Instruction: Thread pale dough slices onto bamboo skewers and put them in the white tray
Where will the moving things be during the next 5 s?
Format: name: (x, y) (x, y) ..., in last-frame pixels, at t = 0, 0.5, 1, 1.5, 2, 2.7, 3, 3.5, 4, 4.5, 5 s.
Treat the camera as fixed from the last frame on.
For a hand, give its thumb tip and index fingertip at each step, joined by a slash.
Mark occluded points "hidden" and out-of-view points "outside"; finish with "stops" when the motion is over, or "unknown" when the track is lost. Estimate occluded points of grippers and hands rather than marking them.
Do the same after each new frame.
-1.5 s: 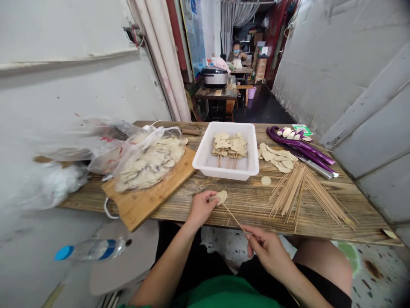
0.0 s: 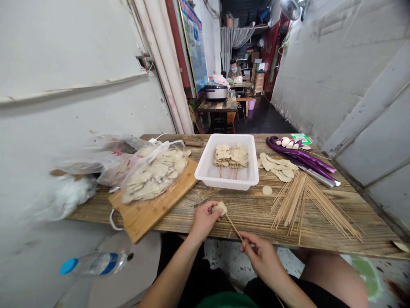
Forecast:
bamboo skewer: (239, 235) (241, 238) (241, 237) (240, 235) (240, 234) (240, 233) (240, 234) (240, 232) (239, 233) (239, 233) (238, 225)
pale round dough slice: (221, 208) (223, 209) (222, 208) (222, 207) (223, 206) (222, 207) (223, 209) (224, 207) (223, 207) (224, 208) (233, 215)
left hand: (223, 210)/(223, 205) (227, 211)/(225, 207) (226, 210)/(223, 206) (224, 208)/(223, 206) (226, 209)/(224, 207) (225, 207)/(222, 205) (226, 208)/(223, 207) (226, 206)/(223, 206) (224, 205)/(223, 207) (228, 210)/(224, 209) (237, 217)/(232, 216)
right hand: (243, 240)/(235, 233) (244, 247)/(237, 239) (247, 246)/(242, 240) (248, 245)/(241, 241) (246, 242)/(239, 239) (244, 238)/(240, 238) (244, 238)/(240, 238) (244, 238)/(239, 237) (243, 238)/(239, 237) (242, 238)/(238, 237) (241, 231)/(237, 231)

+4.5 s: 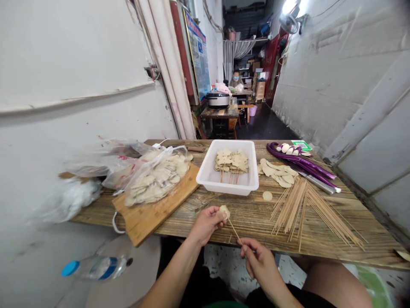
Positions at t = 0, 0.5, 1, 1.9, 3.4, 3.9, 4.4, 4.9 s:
bamboo skewer: (239, 238) (238, 230) (241, 232) (235, 231) (325, 243) (327, 242) (318, 238) (303, 234)
pale round dough slice: (224, 212) (233, 220) (235, 214) (234, 217) (320, 231) (321, 228) (312, 224) (296, 221)
pale oval dough slice: hidden hidden hidden hidden hidden hidden (275, 199) (249, 208)
left hand: (228, 214)/(224, 214) (237, 222)/(232, 221) (232, 214)/(229, 209) (231, 236)/(237, 216) (270, 172)/(265, 167) (275, 170)/(274, 170) (275, 195)/(279, 193) (250, 211)/(248, 203)
right hand: (241, 243)/(238, 242) (241, 236)/(236, 236) (253, 253)/(244, 240) (245, 249)/(235, 235) (337, 267)/(324, 249) (339, 268)/(329, 248) (328, 265)/(320, 245) (312, 260)/(305, 242)

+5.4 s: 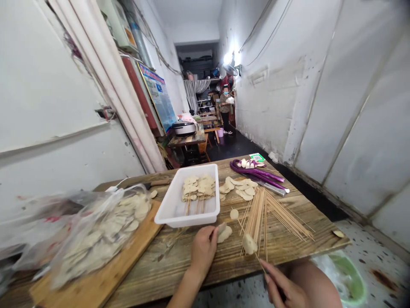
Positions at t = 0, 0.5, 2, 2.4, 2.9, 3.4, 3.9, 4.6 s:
bamboo skewer: (256, 254) (226, 275) hidden (223, 289) (224, 287) (225, 286) (225, 286) (221, 285)
pale round dough slice: (249, 245) (220, 271) hidden (219, 285) (221, 283) (221, 282) (222, 283) (217, 279)
pale oval dough slice: (220, 229) (176, 240) (193, 257) (194, 253) (194, 251) stops
left hand: (217, 229)/(220, 232) (174, 240)/(178, 236) (191, 253)/(191, 250) (190, 253)/(193, 247) (191, 255)/(195, 246) stops
right hand: (268, 281)/(259, 261) (239, 291)/(230, 284) unknown

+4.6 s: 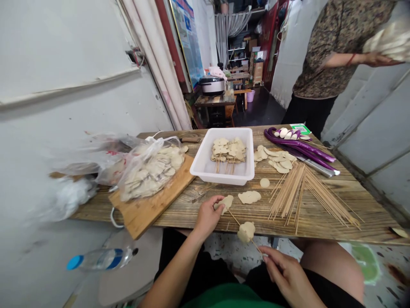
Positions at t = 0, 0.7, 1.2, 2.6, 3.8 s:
left hand: (222, 205)/(225, 199) (223, 202)/(224, 196) (224, 201)/(222, 195) (225, 198)/(223, 195) (226, 196)/(223, 194)
right hand: (264, 255)/(255, 249) (270, 265)/(259, 251) (271, 265)/(261, 252) (270, 257)/(259, 245) (268, 257)/(257, 244)

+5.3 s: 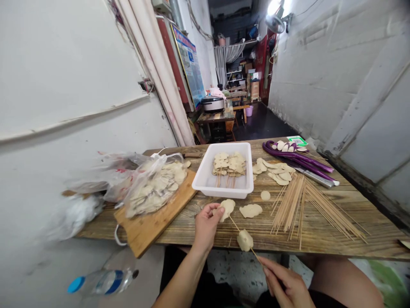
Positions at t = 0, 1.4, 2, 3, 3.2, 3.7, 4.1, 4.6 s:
bamboo skewer: (248, 245) (232, 237) (232, 239) (231, 234) (231, 231) (235, 233) (239, 234) (244, 235)
pale round dough slice: (245, 240) (232, 227) (232, 228) (232, 224) (232, 222) (230, 224) (234, 228) (237, 229)
pale oval dough slice: (227, 209) (227, 215) (230, 215) (232, 214) (231, 215) (231, 215) (231, 219) (235, 219)
left hand: (224, 209)/(221, 207) (226, 228)/(224, 216) (221, 213)/(230, 204) (225, 212)/(231, 210) (225, 212)/(231, 210) (222, 211)/(226, 208) (218, 207)/(221, 204) (231, 230)/(238, 217)
right hand: (266, 272)/(255, 259) (239, 254)/(233, 241) (237, 256)/(231, 246) (235, 250)/(230, 237) (235, 247)/(230, 234) (245, 259)/(237, 247) (256, 260)/(246, 250) (263, 255)/(252, 247)

